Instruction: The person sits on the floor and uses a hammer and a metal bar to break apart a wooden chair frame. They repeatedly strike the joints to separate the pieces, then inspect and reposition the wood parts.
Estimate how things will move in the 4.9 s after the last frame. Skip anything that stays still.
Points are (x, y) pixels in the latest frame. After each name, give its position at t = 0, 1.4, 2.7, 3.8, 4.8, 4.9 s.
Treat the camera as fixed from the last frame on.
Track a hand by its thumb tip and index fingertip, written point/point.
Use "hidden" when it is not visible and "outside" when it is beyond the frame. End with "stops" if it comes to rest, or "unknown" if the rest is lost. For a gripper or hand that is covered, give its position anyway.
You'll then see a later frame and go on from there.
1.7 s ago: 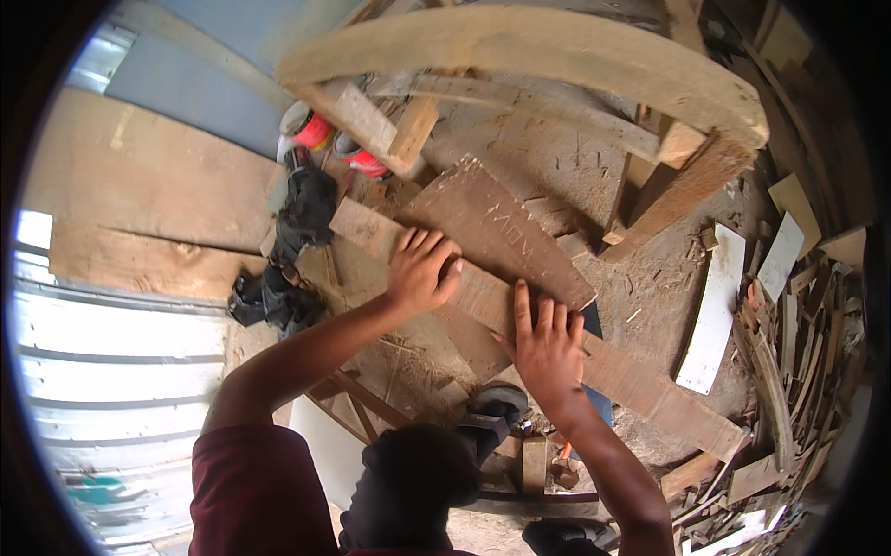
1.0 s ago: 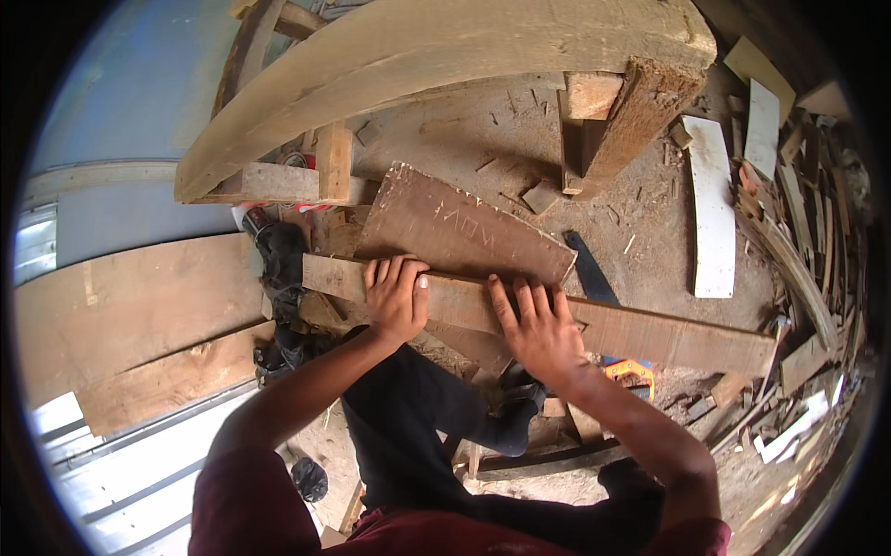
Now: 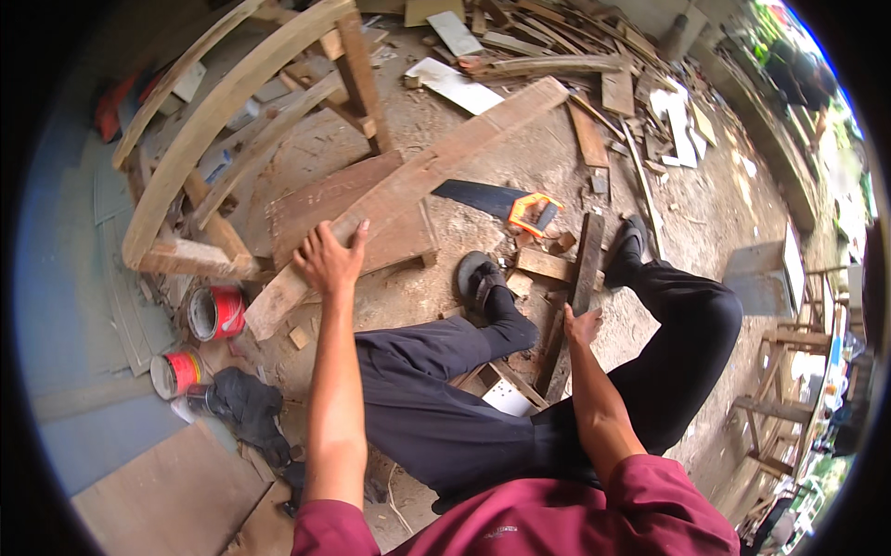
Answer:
long light wooden plank: (411, 188) (388, 206) (352, 168) (340, 142) (325, 169) (319, 178)
left hand: (368, 225)/(327, 224) (386, 237)/(340, 215) unknown
right hand: (566, 306)/(593, 308) (512, 151)/(518, 170) (450, 60)/(435, 63) (448, 63)/(435, 69) (428, 76)/(425, 71) (429, 76)/(424, 73)

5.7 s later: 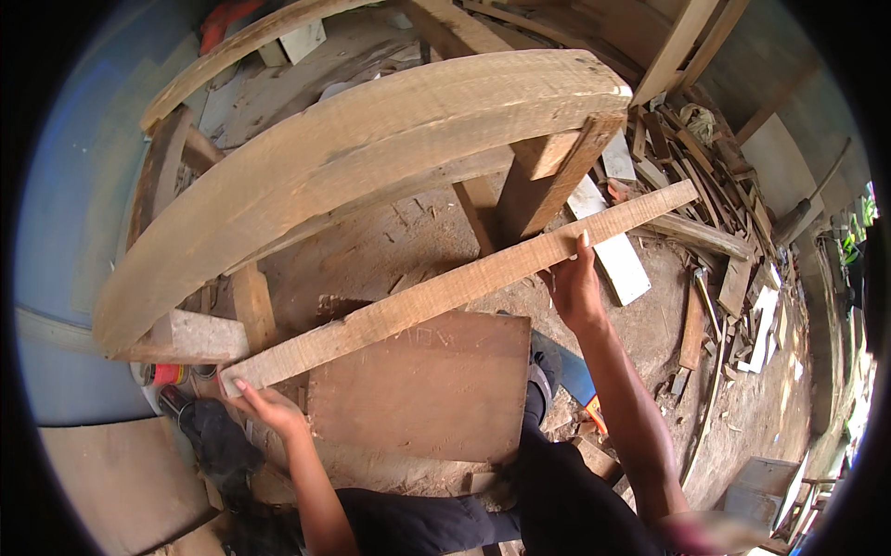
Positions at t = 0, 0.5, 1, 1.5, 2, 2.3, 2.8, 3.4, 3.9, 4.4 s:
left hand: (235, 383)/(221, 369) (238, 385)/(228, 369) (237, 385)/(228, 366) (226, 370)/(225, 361) (225, 366)/(227, 356) (226, 364)/(225, 354) (227, 371)/(222, 358) (231, 383)/(226, 358) stops

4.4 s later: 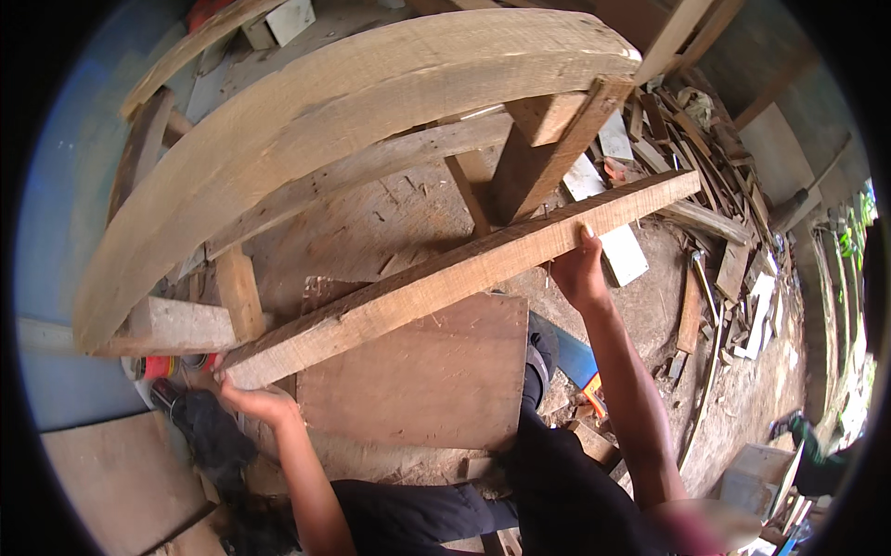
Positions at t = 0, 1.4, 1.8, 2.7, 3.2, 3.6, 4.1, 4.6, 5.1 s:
long light wooden plank: (462, 274) (477, 335) (532, 316) (523, 304) (499, 307) (494, 318) (522, 324) (561, 311) (552, 328)
claw hammer with wooden handle: (704, 284) (704, 284) (704, 284) (704, 284) (704, 284) (704, 284) (704, 284) (699, 288) (691, 303)
left hand: (223, 375)/(219, 347) (238, 369)/(231, 367) (300, 356)/(250, 336) (445, 360)/(411, 304) (415, 359)/(392, 304) (359, 393)/(334, 346) (501, 362)/(463, 300) (489, 373)/(458, 320) (497, 379)/(469, 323)
right hand: (587, 227)/(549, 217) (586, 300)/(566, 314) (606, 405)/(605, 409) (571, 447)/(574, 450) (610, 413)/(607, 412) (675, 391)/(663, 375) (678, 308)/(678, 310) (684, 283)/(697, 275) (689, 287)/(691, 290)

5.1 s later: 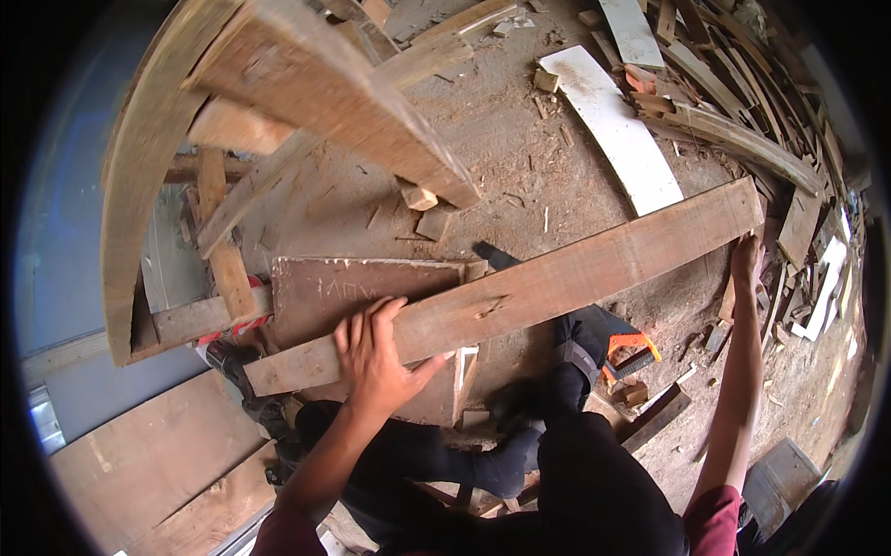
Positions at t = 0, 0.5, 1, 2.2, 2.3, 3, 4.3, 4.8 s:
long light wooden plank: (515, 296) (454, 304) (426, 304) (444, 308) (446, 305) (450, 293) (433, 290) (429, 309)
claw hammer with wooden handle: (731, 269) (631, 356) (500, 385) (530, 432) (563, 439) (598, 419) (590, 366) outside
left hand: (445, 352)/(400, 297) (461, 337)/(409, 283) (474, 319)/(414, 252) (476, 327)/(418, 266) (480, 326)/(422, 265) (486, 312)/(426, 252) (472, 302)/(410, 239) (453, 320)/(401, 265)
right hand: (747, 235)/(751, 238) (628, 366)/(644, 325) (532, 374)/(556, 357) (532, 408)/(546, 385) (537, 408)/(550, 385) (560, 385)/(572, 378) (615, 302)/(587, 345) outside

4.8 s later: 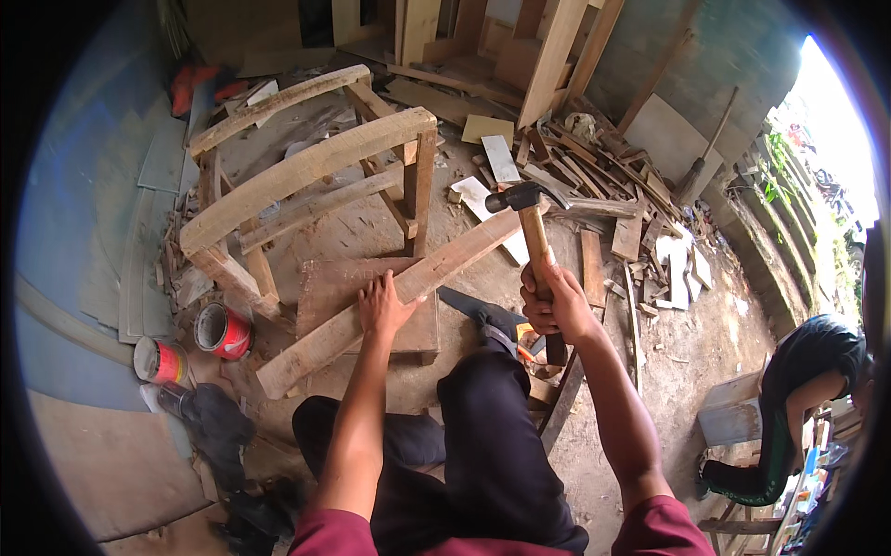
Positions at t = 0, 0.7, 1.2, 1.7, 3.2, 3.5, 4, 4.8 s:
claw hammer with wooden handle: (539, 264) (480, 333) (449, 415) (388, 404) (418, 352) (400, 371) (441, 378) (443, 372)
left hand: (421, 299)/(389, 271) (363, 268)/(373, 261) (396, 328)/(387, 378) (281, 327)/(328, 364) (416, 381)/(396, 369) (399, 390)/(384, 374) (344, 420)/(415, 390) (375, 409)/(421, 403)
right hand: (547, 252)/(532, 290) (496, 322)/(474, 370) (466, 434)/(464, 446) (462, 462)/(470, 459) (469, 425)/(469, 409) (465, 425)/(465, 410) (471, 422)/(479, 395) (472, 420)/(481, 391)

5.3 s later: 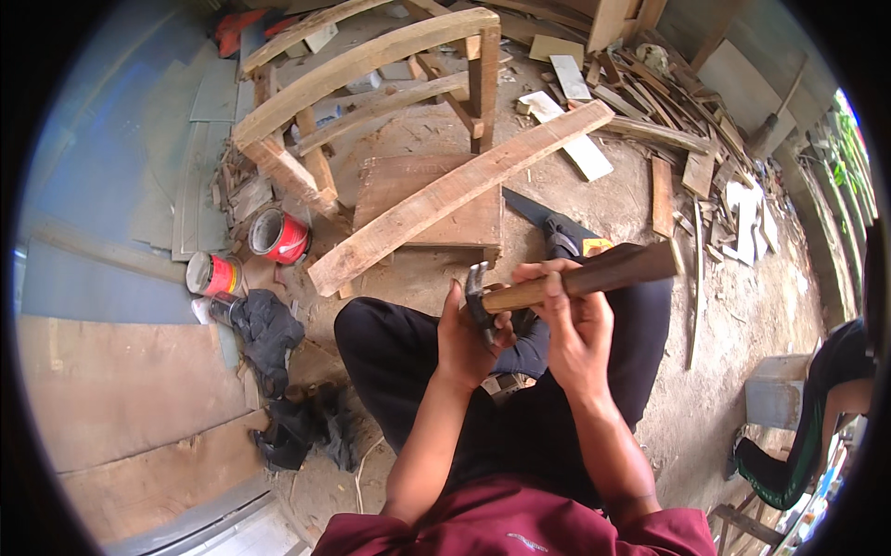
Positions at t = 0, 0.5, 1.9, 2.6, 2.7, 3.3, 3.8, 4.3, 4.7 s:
claw hammer with wooden handle: (557, 288) (500, 285) (417, 267) (484, 188) (488, 188) (501, 193) (484, 184) (494, 191) (490, 177)
dark wooden bar: hidden hidden (639, 333) (756, 222) (692, 227) (587, 201) (595, 214) (723, 142) (645, 203)
left hand: (446, 284)/(502, 282) (530, 351)/(453, 257) (447, 236)/(418, 256) (515, 179)/(498, 189) (520, 182)/(500, 194) (526, 185)/(523, 189) (510, 177)/(497, 191) (517, 185)/(513, 189) (513, 177)/(500, 193)
right hand: (557, 280)/(543, 266) (526, 258)/(494, 271) (624, 350)/(634, 358) (748, 316)/(754, 283) (698, 318)/(709, 272) (605, 275)/(619, 231) (602, 287)/(624, 242) (664, 262)/(693, 186) (640, 295)/(666, 245)

